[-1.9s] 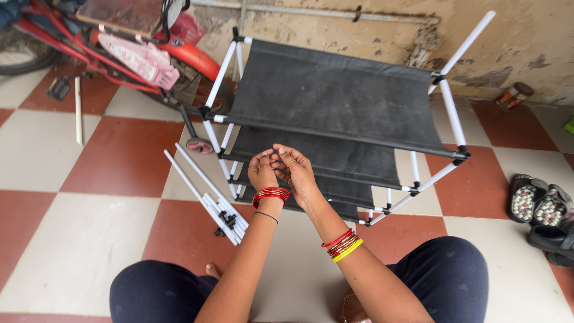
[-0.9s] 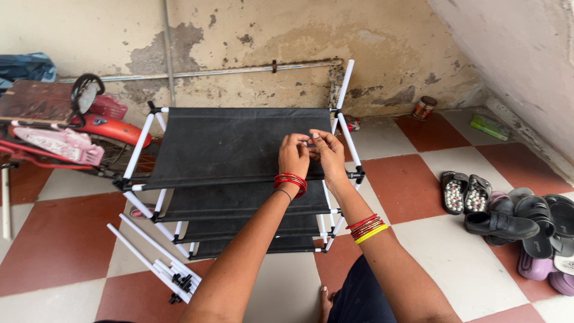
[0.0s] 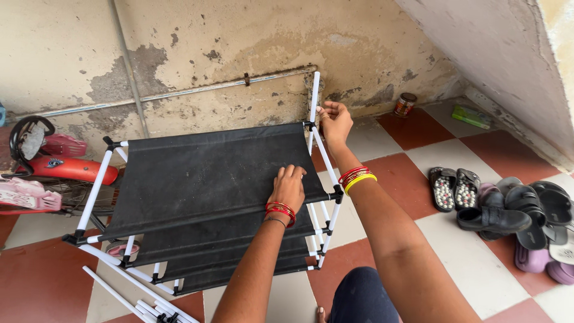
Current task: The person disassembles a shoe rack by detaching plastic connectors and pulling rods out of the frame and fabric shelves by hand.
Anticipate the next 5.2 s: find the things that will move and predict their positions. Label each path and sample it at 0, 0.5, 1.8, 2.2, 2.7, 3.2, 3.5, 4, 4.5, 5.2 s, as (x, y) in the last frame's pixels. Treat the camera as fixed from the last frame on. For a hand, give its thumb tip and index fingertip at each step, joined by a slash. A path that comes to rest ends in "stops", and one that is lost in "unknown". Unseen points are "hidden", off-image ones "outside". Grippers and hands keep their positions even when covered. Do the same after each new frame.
short white plastic rod: (315, 97) (321, 93) (322, 93) (321, 93) (322, 91) (323, 91) (321, 91) (323, 88) (301, 92) (209, 168)
left hand: (300, 181)/(304, 173) (307, 182)/(311, 175) (311, 182)/(310, 180) (310, 181)/(310, 179) (310, 182)/(309, 180) (311, 182)/(310, 180) (311, 181)/(310, 179) (310, 181)/(309, 179) (304, 175)/(305, 170) (228, 206)/(225, 196)
right hand: (319, 108)/(326, 104) (316, 109)/(324, 107) (322, 109)/(321, 103) (313, 110)/(322, 111) (322, 110)/(319, 103) (322, 109)/(322, 98) (313, 110)/(324, 110) (320, 105)/(318, 101) (295, 111)/(293, 105) (216, 195)/(217, 184)

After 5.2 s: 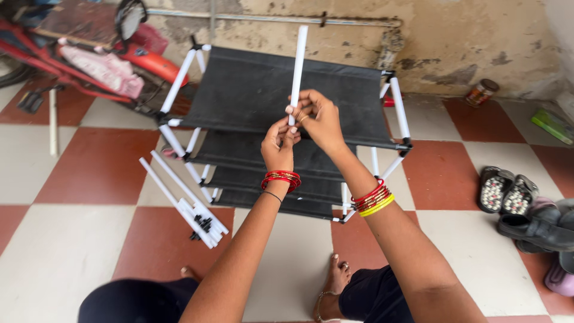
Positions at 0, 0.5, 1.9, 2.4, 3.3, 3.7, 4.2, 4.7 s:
short white plastic rod: (298, 75) (208, 157) (195, 225) (197, 225) (186, 242) stops
left hand: (293, 126)/(291, 117) (231, 187)/(232, 183) (211, 241)/(212, 242) (209, 239)/(209, 240) (208, 230)/(210, 226) (211, 202)/(214, 199) (224, 173)/(228, 167) (228, 160)/(232, 152)
right hand: (289, 109)/(291, 100) (231, 185)/(224, 172) (233, 244)/(219, 238) (229, 246)/(218, 239) (219, 229)/(214, 222) (215, 210)/(211, 203) (229, 180)/(227, 172) (277, 131)/(285, 141)

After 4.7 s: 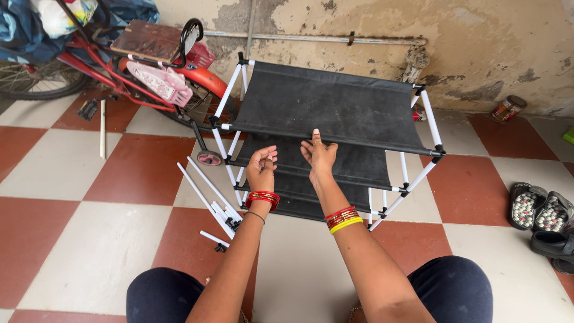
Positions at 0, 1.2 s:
shoe rack with black fabric shelves: (325, 130) (329, 143)
left hand: (270, 155)/(274, 148) (221, 136)/(232, 141)
right hand: (315, 130)/(321, 140) (311, 147)/(305, 169)

